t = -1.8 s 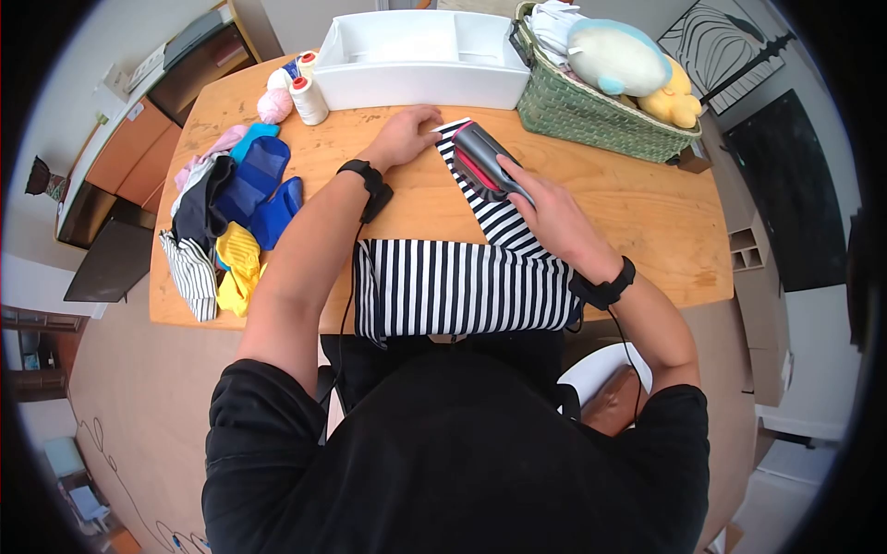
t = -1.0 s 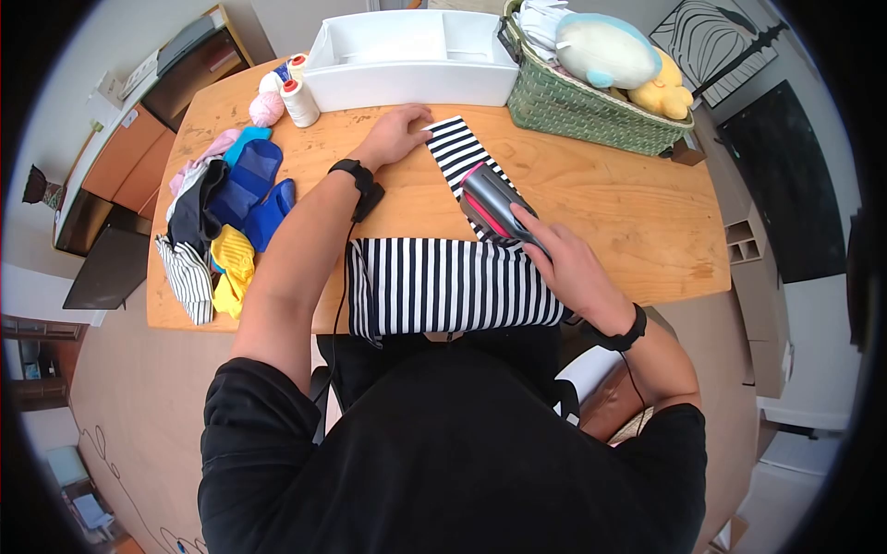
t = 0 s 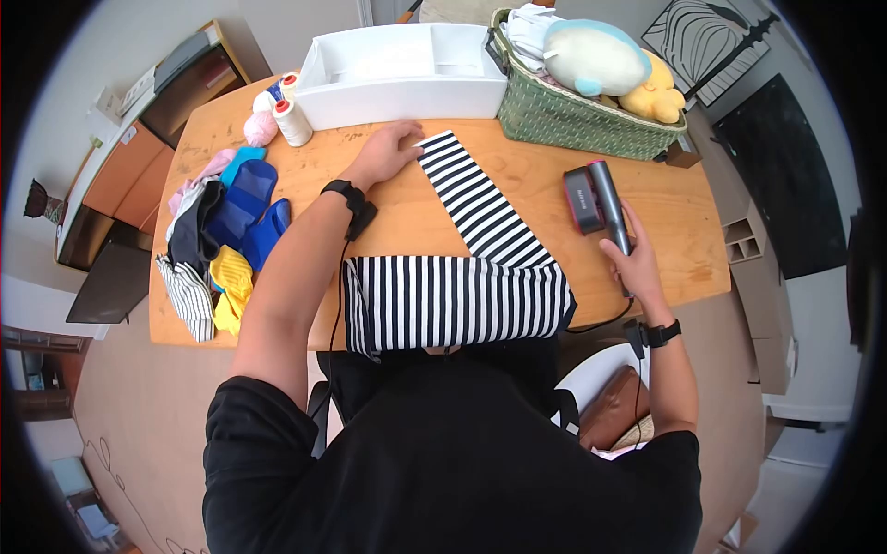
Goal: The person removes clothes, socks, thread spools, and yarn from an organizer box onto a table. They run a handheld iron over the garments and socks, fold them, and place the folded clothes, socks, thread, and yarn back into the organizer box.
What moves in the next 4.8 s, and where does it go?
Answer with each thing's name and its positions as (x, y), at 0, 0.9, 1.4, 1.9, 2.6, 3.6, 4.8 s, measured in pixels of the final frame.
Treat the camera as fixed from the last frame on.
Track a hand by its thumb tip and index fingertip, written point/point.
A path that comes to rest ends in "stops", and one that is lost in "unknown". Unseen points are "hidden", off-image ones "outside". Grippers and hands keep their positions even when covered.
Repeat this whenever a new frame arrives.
gray and pink handheld iron: (599, 204) (628, 211) stops
black and white striped long-sleeve shirt: (460, 294) (460, 294) (461, 288) (455, 254) stops
left hand: (420, 151)/(421, 138) (404, 253)/(384, 230) (352, 276)/(353, 264) (350, 195)/(346, 184) (398, 327)/(395, 254) (432, 293)/(409, 218) (362, 354)/(371, 334)
right hand: (605, 242)/(621, 201) (536, 243)/(547, 232) (537, 221)/(549, 222) (527, 164)/(537, 162) (524, 311)/(528, 270) (476, 280)/(473, 220) (540, 335)/(539, 340)

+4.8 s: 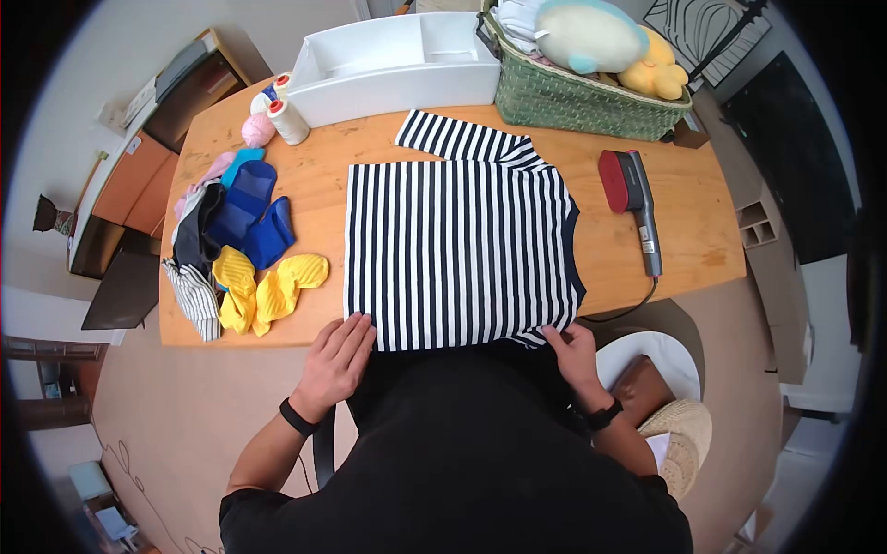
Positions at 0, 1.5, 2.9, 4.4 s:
gray and pink handheld iron: (633, 194) (633, 194) (378, 185) (465, 172)
left hand: (363, 348)/(371, 328) (373, 248)/(357, 197) (361, 182)/(340, 170) (356, 178)/(338, 167)
right hand: (546, 326)/(546, 331) (581, 224)/(585, 193) (409, 225)/(391, 174) (491, 211)/(485, 158)

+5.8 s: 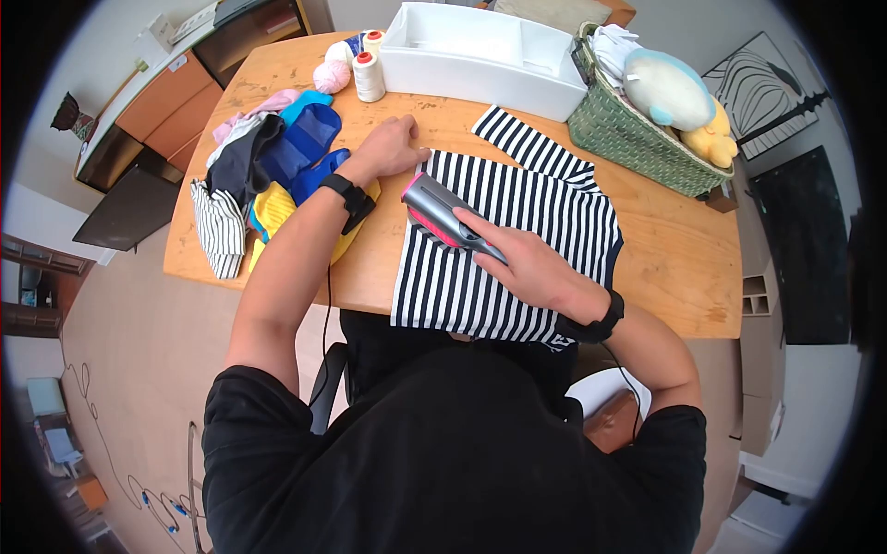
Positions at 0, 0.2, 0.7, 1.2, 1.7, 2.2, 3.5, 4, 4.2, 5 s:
gray and pink handheld iron: (443, 213) (437, 227) (401, 310) (519, 227) (604, 234) (605, 237) (634, 286) (674, 246) stops
right hand: (483, 261)/(461, 208) (481, 275)/(458, 225) (453, 352)/(419, 313) (537, 280)/(540, 226) (609, 275)/(623, 232) (612, 281)/(626, 238) (634, 326)/(654, 290) (666, 270)/(689, 246) (674, 265)/(687, 245) (612, 198)/(616, 201)

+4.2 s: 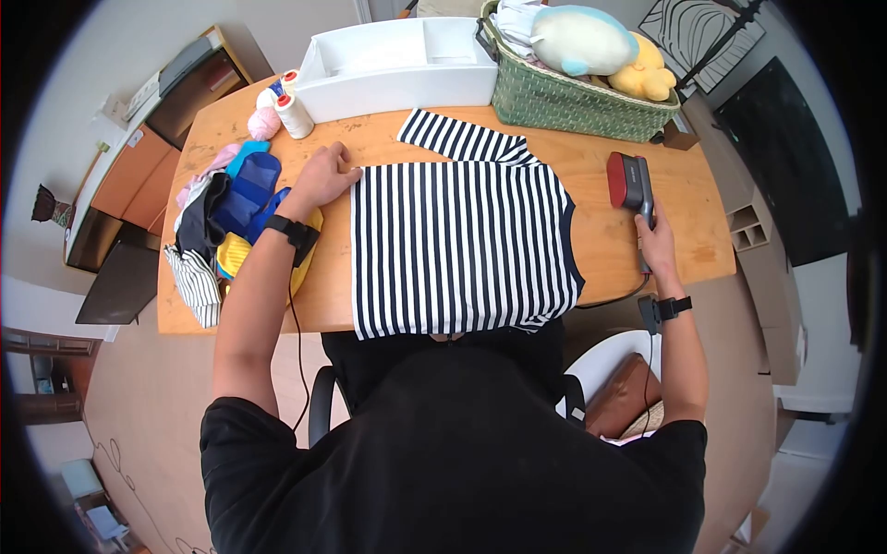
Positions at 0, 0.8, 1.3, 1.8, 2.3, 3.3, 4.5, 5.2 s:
black and white striped long-sleeve shirt: (462, 241) (457, 234) (453, 199) stops
left hand: (359, 173)/(344, 163) (357, 168)/(351, 162) (361, 149)/(354, 128) (370, 300)/(373, 281) (438, 326)/(394, 248) unknown
right hand: (639, 215)/(649, 192) (553, 165)/(560, 167) (547, 137)/(551, 127) (518, 280)/(517, 266) (477, 303)/(493, 236) (536, 278)/(554, 233) (530, 258)/(538, 199) (551, 223)/(535, 190)

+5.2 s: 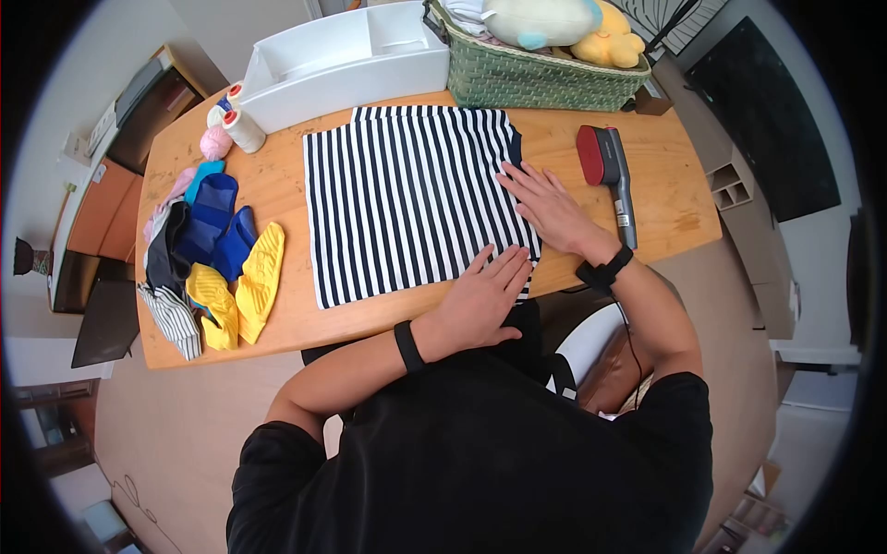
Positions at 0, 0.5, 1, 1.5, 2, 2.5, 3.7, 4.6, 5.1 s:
gray and pink handheld iron: (610, 169) (610, 169) (608, 172) (492, 212) (526, 206) (471, 210) (335, 282) (437, 252) (553, 202)
left hand: (519, 332)/(529, 262) (428, 326)/(422, 280) (368, 316)/(331, 270) (365, 313)/(334, 272) (362, 310)/(334, 272) (354, 313)/(334, 281) (341, 319)/(333, 302) stops
right hand: (522, 208)/(501, 176) (616, 190)/(635, 165) (611, 205)/(612, 186) (529, 266)/(518, 212) (552, 257)/(552, 205) (509, 262)/(501, 210) (392, 322)/(357, 282) (484, 305)/(463, 255) (567, 247)/(579, 198)

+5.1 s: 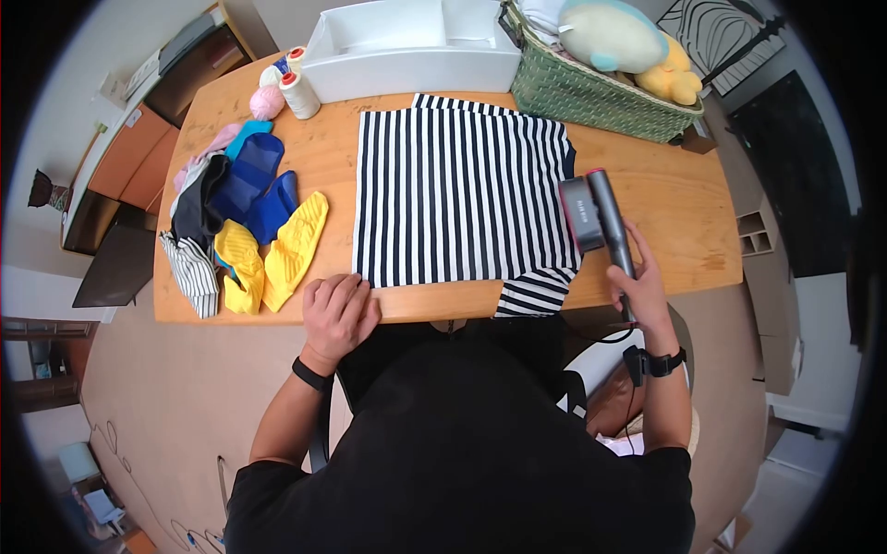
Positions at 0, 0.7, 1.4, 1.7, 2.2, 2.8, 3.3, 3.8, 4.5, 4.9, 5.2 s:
gray and pink handheld iron: (600, 220) (640, 207) stops
black and white striped long-sleeve shirt: (464, 195) (464, 195) (464, 186) (465, 166) (468, 164) (475, 139) (479, 139) (477, 140) stops
left hand: (372, 296)/(367, 283) (373, 298)/(368, 282) (409, 225)/(392, 163) (413, 197)/(393, 139) (426, 249)/(412, 178) (468, 254)/(484, 198) (451, 313)/(465, 293) (405, 307)/(415, 291) (431, 353)/(435, 282) (418, 342)/(426, 292) (412, 333)/(418, 302)
right hand: (608, 266)/(624, 220) (648, 240)/(661, 219) (525, 215)/(525, 171) (519, 182)/(518, 144) (532, 236)/(532, 194) (539, 178)/(531, 153) (544, 191)/(535, 166) (503, 228)/(496, 181) (494, 252)/(488, 190) (614, 199)/(615, 169) (646, 249)/(665, 221)

